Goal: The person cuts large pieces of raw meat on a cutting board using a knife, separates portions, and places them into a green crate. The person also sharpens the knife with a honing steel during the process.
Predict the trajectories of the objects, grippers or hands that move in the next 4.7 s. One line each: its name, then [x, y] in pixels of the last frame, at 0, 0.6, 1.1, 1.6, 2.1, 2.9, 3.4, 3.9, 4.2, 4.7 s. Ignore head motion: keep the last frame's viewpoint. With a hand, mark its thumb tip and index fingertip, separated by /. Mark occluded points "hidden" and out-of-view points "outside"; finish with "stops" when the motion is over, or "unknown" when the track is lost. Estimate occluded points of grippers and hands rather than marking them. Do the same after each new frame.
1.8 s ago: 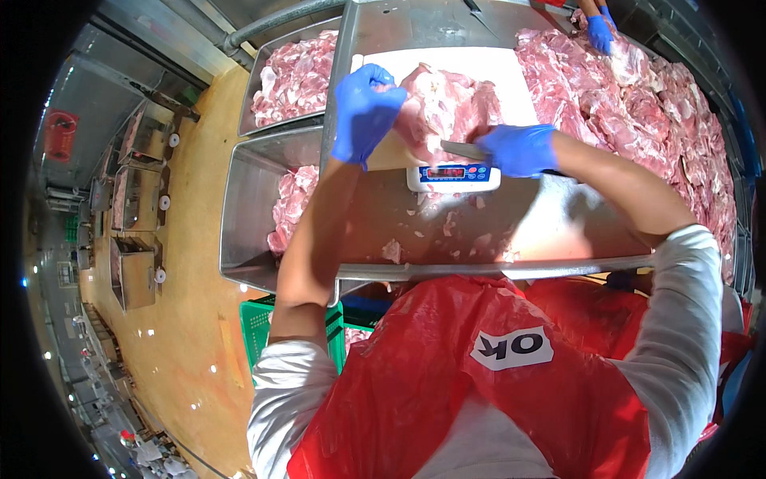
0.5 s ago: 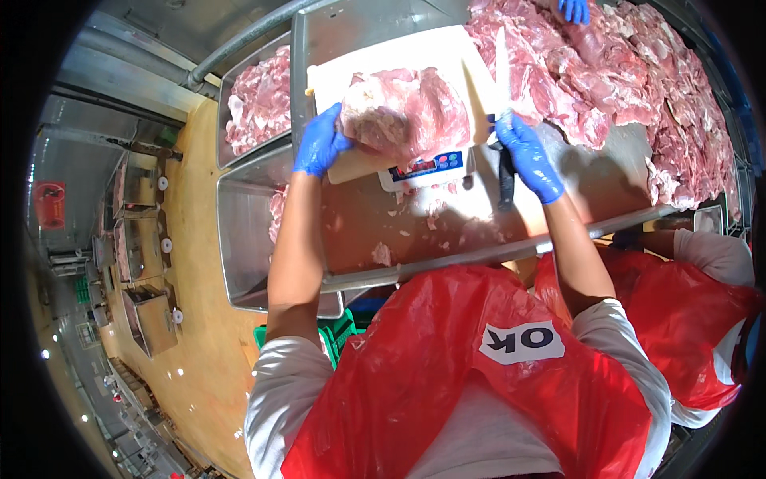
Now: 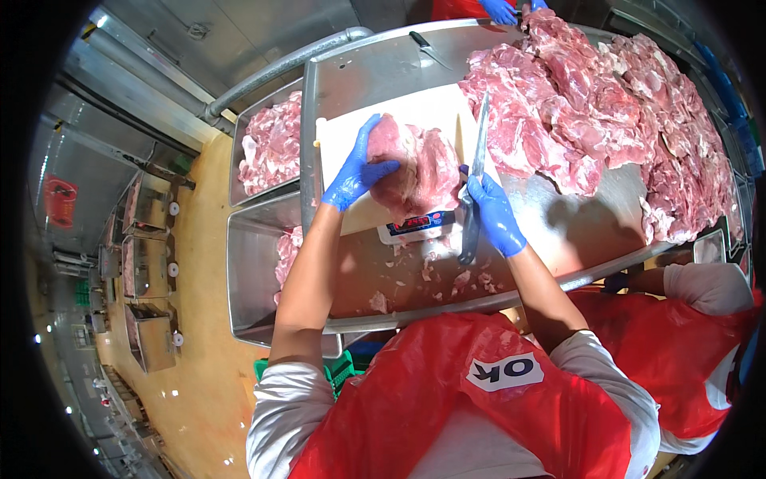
black-handled butcher knife: [475, 180] [446, 102] [501, 200] [443, 198] [464, 226] [458, 223] [387, 166] [430, 211] [393, 179] [378, 177]
rounded cut of raw meat: [414, 165] [415, 151] [430, 153] [426, 152] [420, 158] [424, 160] [419, 150] [423, 156] [427, 150] [421, 158]
small strip of trimmed meat: hidden hidden hidden hidden hidden hidden hidden [385, 194] [380, 192] [366, 200]
left hand: [398, 163]/[385, 125] [433, 184]/[386, 160] [406, 191]/[396, 167] [419, 195]/[417, 189] [366, 191]/[363, 191] [411, 200]/[410, 210] [391, 197]/[388, 206] [372, 199]/[370, 205] [369, 200]/[369, 201] [352, 212]/[348, 214]
right hand: [468, 177]/[459, 171] [440, 102]/[440, 112] [496, 213]/[495, 219] [456, 222]/[462, 222] [476, 239]/[478, 234] [475, 240]/[475, 230] [402, 193]/[409, 186] [446, 231]/[449, 220] [404, 202]/[410, 187] [393, 209]/[399, 205]

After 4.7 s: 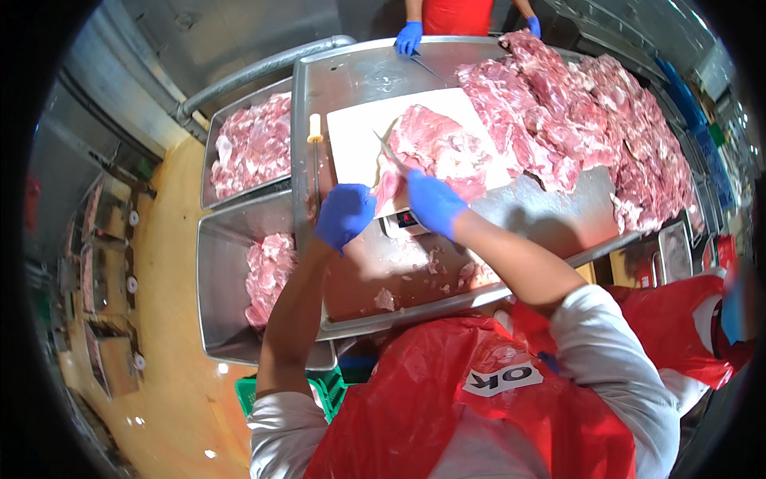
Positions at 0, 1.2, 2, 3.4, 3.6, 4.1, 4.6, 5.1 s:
black-handled butcher knife: [401, 165] [547, 210] [488, 118] [476, 153] [457, 171] [431, 144] [428, 145] [423, 206]
rounded cut of raw meat: [438, 151] [449, 162] [445, 157] [422, 146] [426, 139] [423, 137] [409, 136] [414, 140]
small strip of trimmed meat: [385, 188] [249, 107] hidden hidden hidden hidden hidden hidden
left hand: [371, 200]/[364, 203] [230, 110]/[230, 112] [424, 153]/[405, 130] [408, 135]/[414, 108] [426, 149]/[429, 129] [417, 150]/[414, 131] [413, 165]/[406, 158] [399, 145]/[390, 139]
right hand: [416, 196]/[419, 193] [539, 208]/[532, 208] [484, 106]/[472, 110] [469, 149]/[458, 149] [460, 157]/[451, 159] [428, 153]/[423, 157] [429, 158]/[421, 160] [421, 207]/[420, 212]

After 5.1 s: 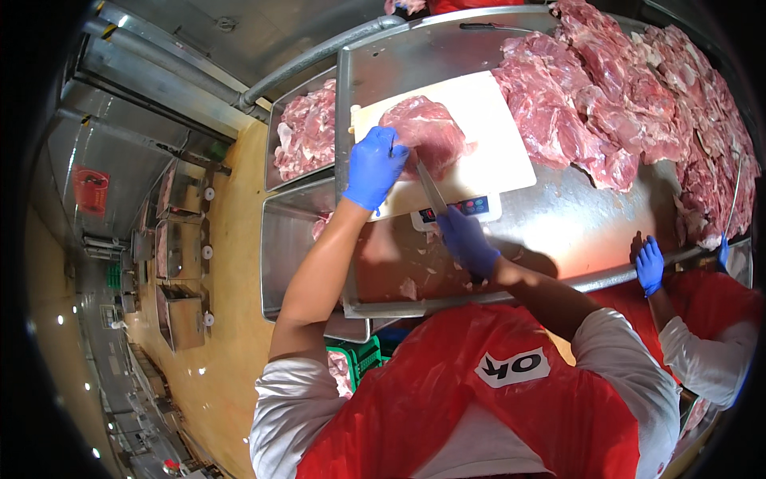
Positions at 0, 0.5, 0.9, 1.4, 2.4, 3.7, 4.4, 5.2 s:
black-handled butcher knife: [438, 204] [405, 161] [406, 182] [478, 196] [452, 189] [413, 223] [622, 272] [652, 239]
rounded cut of raw meat: [423, 137] [423, 133] [421, 137] [381, 164] [424, 146] hidden hidden hidden
large fat-backed piece of raw meat: hidden hidden hidden hidden hidden hidden [616, 158] [599, 164]
large flat slab of raw meat: hidden hidden hidden hidden hidden hidden [557, 106] [524, 105]
left hand: [402, 145]/[394, 139] [393, 130]/[383, 136] [396, 115]/[388, 124] [269, 127]/[276, 124] [396, 111]/[396, 99] [262, 336]/[263, 335] [603, 184]/[606, 158] [572, 134]/[563, 113]
right hand: [435, 205]/[436, 209] [402, 183]/[403, 189] [392, 167]/[397, 175] [473, 215]/[470, 215] [451, 191]/[443, 200] [411, 228]/[403, 224] [617, 279]/[607, 276] [648, 244]/[640, 242]

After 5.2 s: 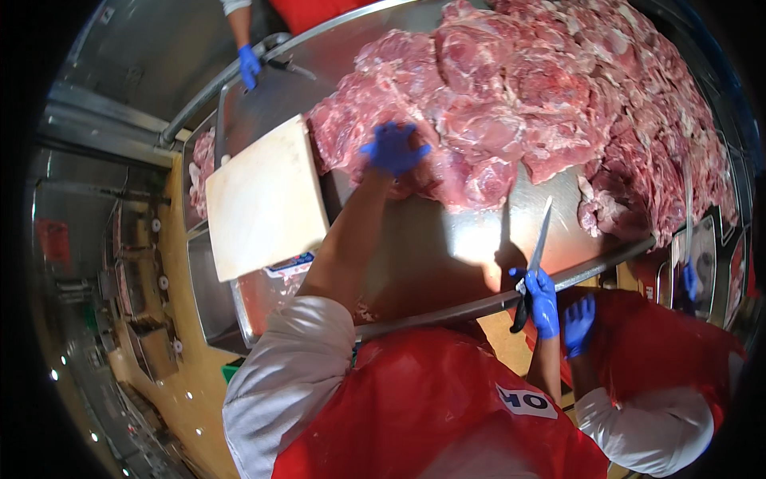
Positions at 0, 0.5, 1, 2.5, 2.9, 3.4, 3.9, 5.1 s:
black-handled butcher knife: [533, 266] [522, 248] [576, 234] [553, 255] [540, 222] [501, 239] [374, 195] [419, 200]
large fat-backed piece of raw meat: [467, 177] [477, 229] [503, 234] [477, 250] [497, 249] [426, 274] [388, 264] [380, 272]
large flat slab of raw meat: [365, 129] [382, 161] [428, 205] [393, 211] [400, 190] [373, 171] [430, 229] [430, 229]
left hand: [428, 150]/[416, 126] [465, 218]/[451, 189] [415, 250]/[393, 208] [387, 250]/[370, 219] [383, 215]/[389, 191] [406, 225]/[395, 200] [424, 247]/[403, 230] [414, 239]/[407, 237]
right hand: [526, 273]/[516, 270] [515, 253]/[525, 237] [570, 239]/[577, 224] [547, 253]/[542, 258] [537, 229]/[535, 234] [499, 247]/[503, 254] [394, 188]/[390, 185] [447, 209]/[440, 203]

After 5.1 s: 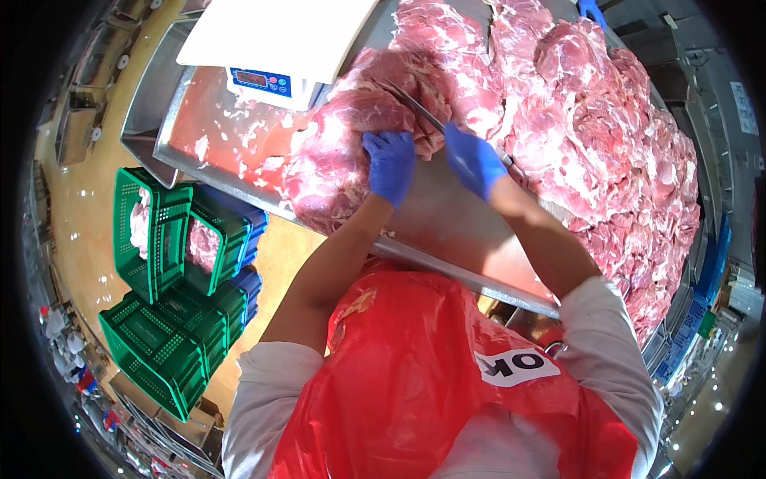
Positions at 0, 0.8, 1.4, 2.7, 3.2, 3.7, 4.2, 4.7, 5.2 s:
black-handled butcher knife: [433, 120] [411, 140] [398, 137] [355, 203] [370, 149] [491, 196] [473, 210] [420, 182] [341, 34]
large fat-backed piece of raw meat: [341, 156] [341, 159] [338, 165] [292, 161] [301, 24] outside outside [283, 11] [298, 14]
left hand: [397, 149]/[392, 142] [393, 155]/[388, 149] [372, 145]/[366, 146] [233, 143]/[266, 84] unknown
right hand: [451, 148]/[449, 138] [418, 175]/[417, 171] [391, 145]/[386, 147] [352, 221]/[354, 204] [364, 164]/[357, 170] [482, 201]/[480, 206] [465, 215]/[459, 222] [410, 181]/[405, 187] [330, 38]/[332, 33]

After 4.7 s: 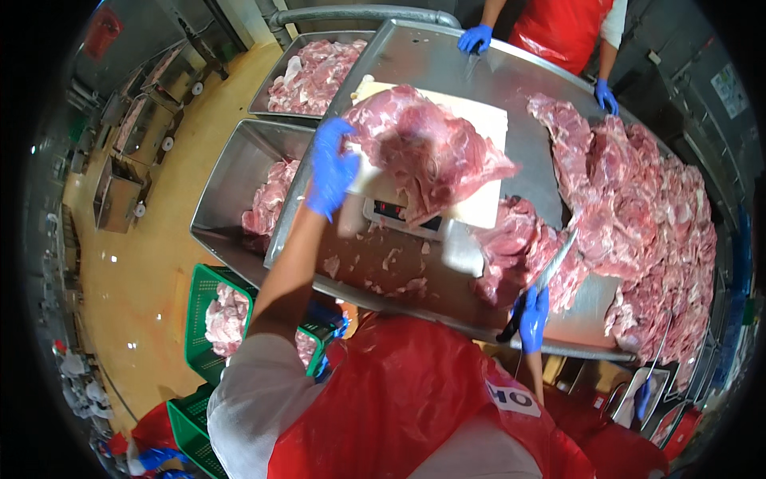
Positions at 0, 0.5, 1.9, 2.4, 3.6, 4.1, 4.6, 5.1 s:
black-handled butcher knife: [539, 285] [491, 184] [531, 193] [556, 276] [476, 344] [477, 357] [480, 398] [468, 379]
honing steel with cream handle: [363, 90] [363, 90] [363, 90] [363, 90] [241, 171] [313, 423] [350, 366] [367, 330]
large fat-backed piece of raw meat: [425, 150] [415, 145] [452, 153] [457, 147] stops
left hand: [371, 151]/[365, 136] [384, 99]/[376, 106] [422, 131]/[459, 110] [302, 198]/[307, 194] [234, 150]/[239, 152] [231, 339]/[226, 308] [309, 340]/[309, 320] [360, 355]/[364, 352]
right hand: [532, 286]/[528, 290] [486, 188]/[481, 181] [530, 194]/[523, 192] [557, 274]/[559, 272] [454, 360]/[479, 350] [461, 369]/[464, 364] [462, 407]/[463, 404] [456, 403]/[467, 388]

